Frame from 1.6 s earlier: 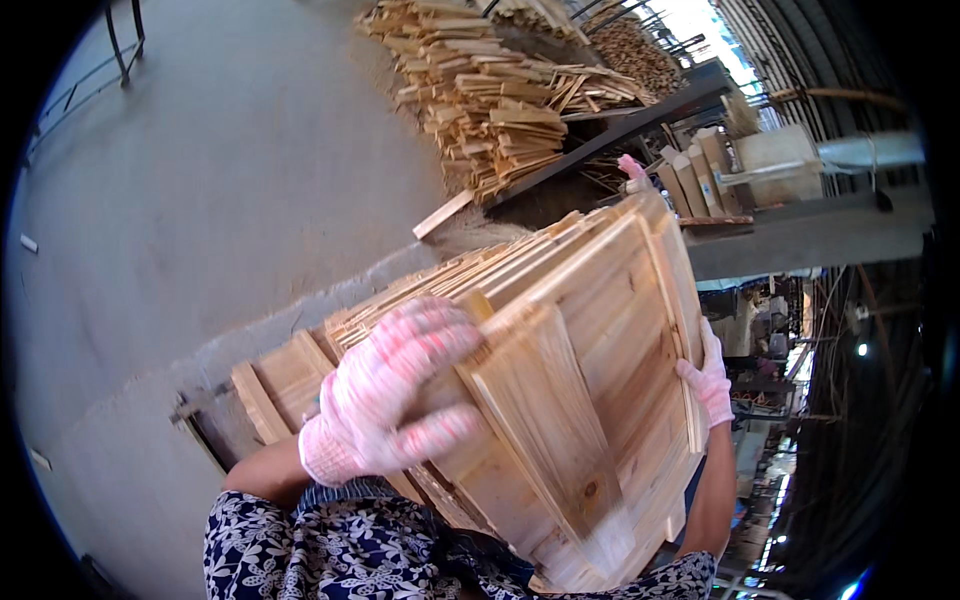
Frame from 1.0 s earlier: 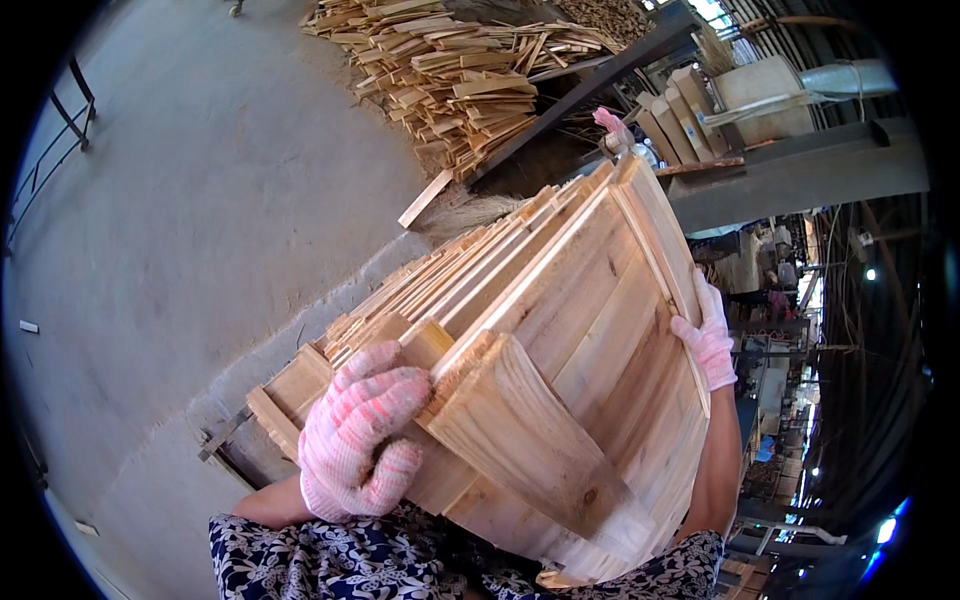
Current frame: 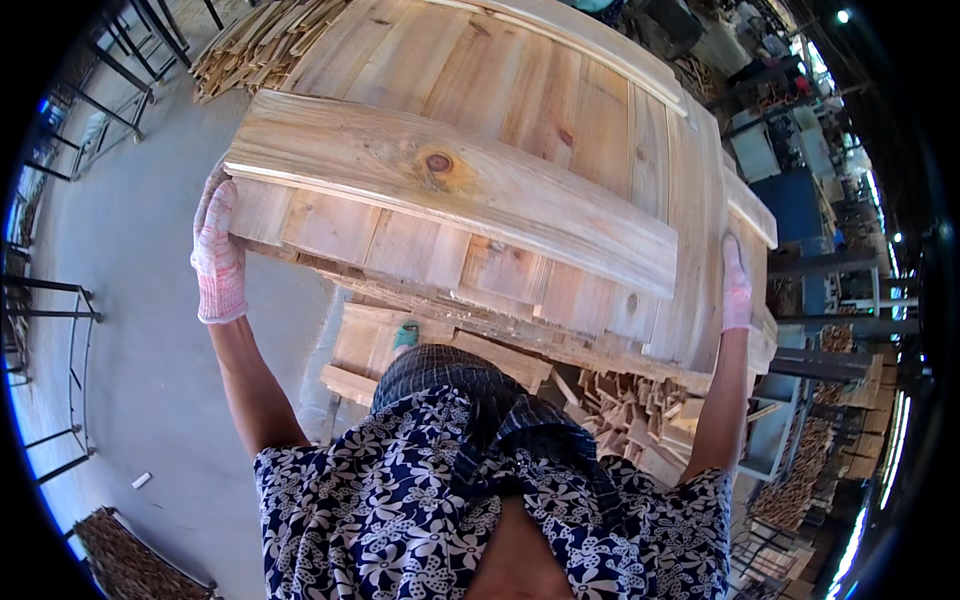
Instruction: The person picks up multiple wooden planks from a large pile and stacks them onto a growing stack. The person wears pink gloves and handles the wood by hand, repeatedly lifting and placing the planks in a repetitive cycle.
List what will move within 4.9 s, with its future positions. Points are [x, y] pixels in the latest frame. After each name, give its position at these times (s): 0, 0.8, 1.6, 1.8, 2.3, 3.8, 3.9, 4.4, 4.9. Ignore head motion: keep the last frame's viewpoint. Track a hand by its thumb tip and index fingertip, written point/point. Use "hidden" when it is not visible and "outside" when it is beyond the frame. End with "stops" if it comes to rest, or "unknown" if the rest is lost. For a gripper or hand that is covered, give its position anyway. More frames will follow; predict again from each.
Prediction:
bundle of wooden planks: hidden hidden hidden hidden hidden [639, 568] [640, 560] [636, 553] [633, 545]
left hand: [222, 184]/[231, 162] [227, 171]/[233, 154] [226, 203]/[236, 168] [229, 238]/[203, 128] [419, 254]/[487, 157] [651, 554]/[659, 537] [648, 557]/[653, 538] [636, 544]/[643, 517] [625, 537]/[640, 513]
right hand: [729, 236]/[724, 228] [716, 228]/[715, 219] [685, 128]/[692, 78] [649, 94]/[654, 40] [655, 104]/[664, 50] [583, 584]/[568, 585] [587, 576]/[572, 580] [598, 570]/[587, 571] [597, 557]/[580, 559]

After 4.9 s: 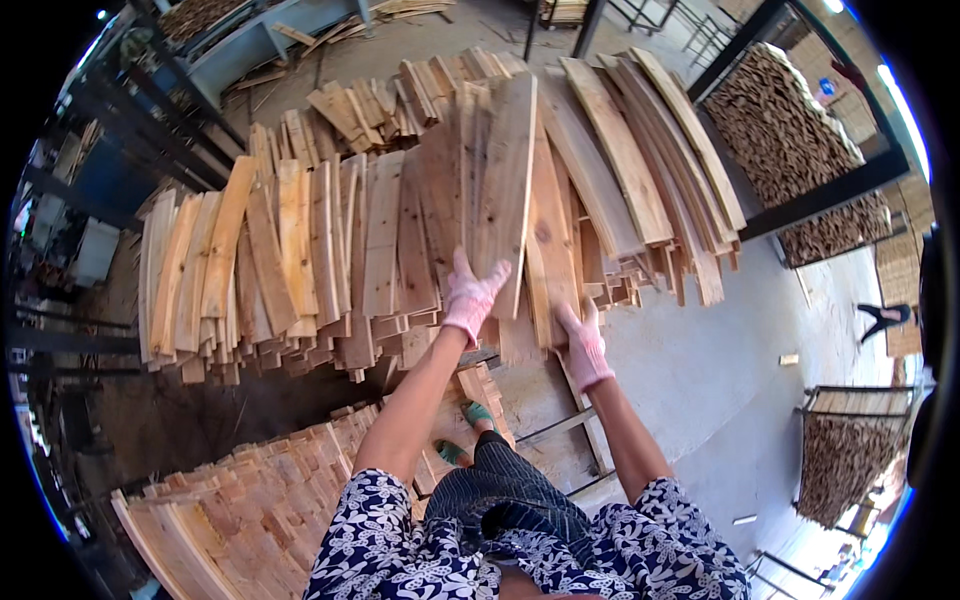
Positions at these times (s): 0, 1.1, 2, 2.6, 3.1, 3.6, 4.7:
bundle of wooden planks: [519, 225] [538, 248] [488, 359] [245, 430] outside outside hidden
left hand: [510, 271]/[459, 248] [486, 286]/[470, 278] [432, 400]/[451, 388] [278, 523]/[264, 494] unknown
right hand: [564, 309]/[579, 298] [572, 320]/[579, 301] [540, 376]/[533, 361] [296, 436]/[300, 401] unknown

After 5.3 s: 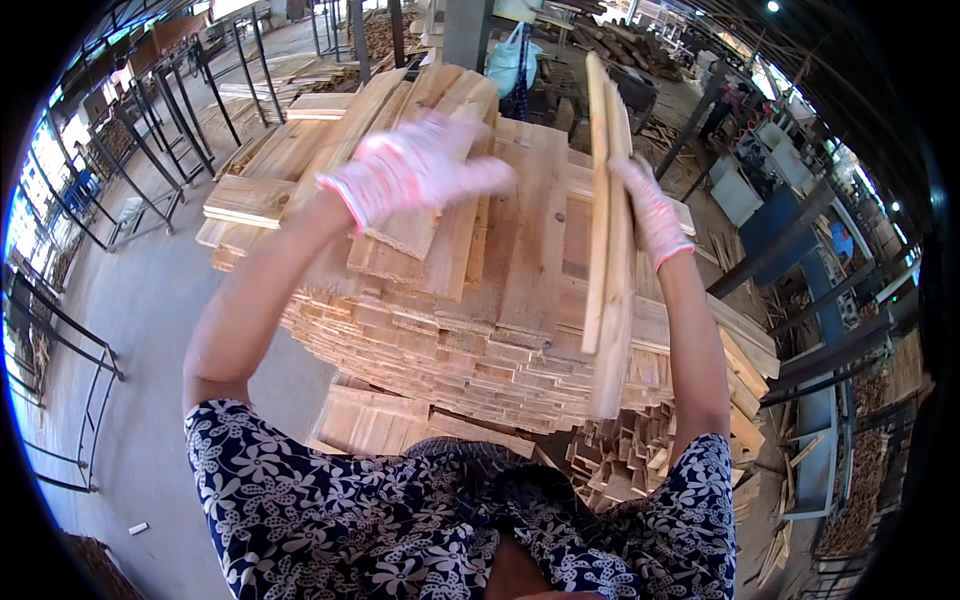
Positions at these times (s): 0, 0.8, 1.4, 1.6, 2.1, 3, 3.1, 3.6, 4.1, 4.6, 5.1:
pair of pale wooden planks: [609, 232] [589, 246] [575, 243] [575, 243] [575, 243] [575, 243] [575, 243] [575, 243] [575, 243] [575, 243] hidden
small bunch of wooden planks: [427, 187] [448, 168] [433, 171] [456, 206] [643, 252] [692, 270] [702, 277] [676, 266] [620, 266] [671, 272] [566, 275]
pair of orange-toned wooden planks: hidden hidden hidden hidden [435, 189] [436, 192] [435, 182] [437, 192] [553, 218] [545, 213] [642, 245]
left hand: [502, 190]/[474, 141] [455, 178]/[417, 142] [460, 144]/[439, 102] [480, 187]/[461, 124] [655, 264]/[629, 210] [471, 184]/[443, 140] [461, 157]/[437, 133] [449, 158]/[436, 124] [558, 234]/[540, 183] [557, 210]/[532, 174] [636, 244]/[614, 187]
right hand: [613, 160]/[611, 159] [566, 192]/[571, 185] [494, 128]/[511, 124] [497, 99]/[503, 110] [620, 210]/[638, 186] [670, 212]/[680, 192] [676, 233]/[690, 203] [642, 214]/[655, 197] [602, 211]/[612, 195] [651, 235]/[670, 214] [641, 149]/[618, 156]

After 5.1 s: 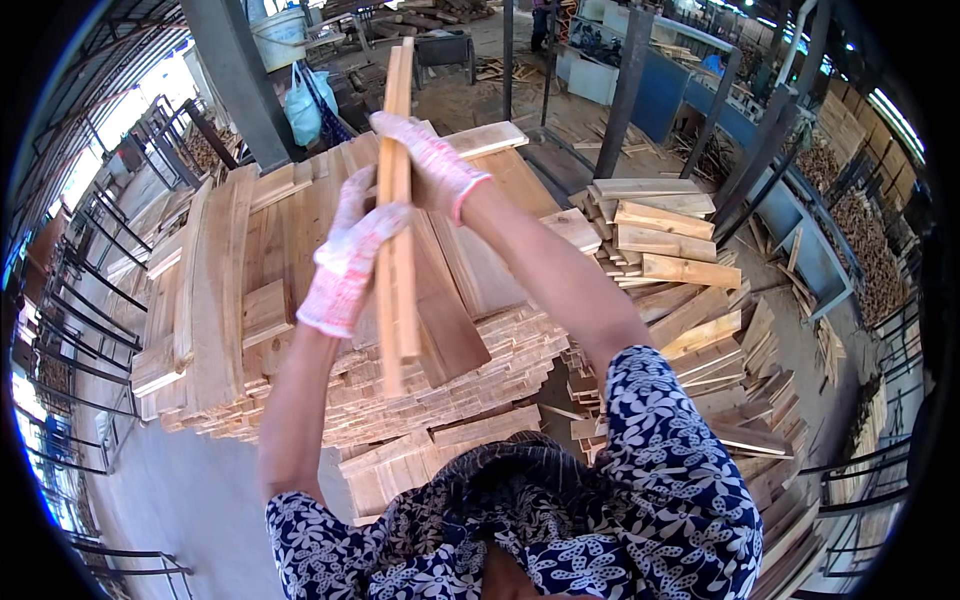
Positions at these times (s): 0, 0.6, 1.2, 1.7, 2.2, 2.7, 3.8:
pair of orange-toned wooden planks: [396, 210] [517, 204] [477, 211] [420, 189] [420, 189] hidden hidden
wide pale wooden plank: [190, 270] [190, 270] [227, 314] [220, 271] [207, 309] [225, 307] [207, 258]
pair of long tan wooden planks: [222, 285] [222, 285] [222, 285] [261, 271] [246, 270] [297, 207] [528, 210]
left hand: [406, 208]/[378, 167] [259, 270]/[234, 252] [232, 297]/[197, 290] [226, 246]/[205, 256] [193, 274]/[174, 268] [237, 311]/[215, 287] [218, 275]/[209, 245]
right hand: [381, 115]/[381, 132] [490, 187]/[510, 147] [400, 173]/[411, 144] [241, 247]/[258, 206] [224, 242]/[249, 195] [300, 142]/[303, 171] [491, 159]/[503, 147]

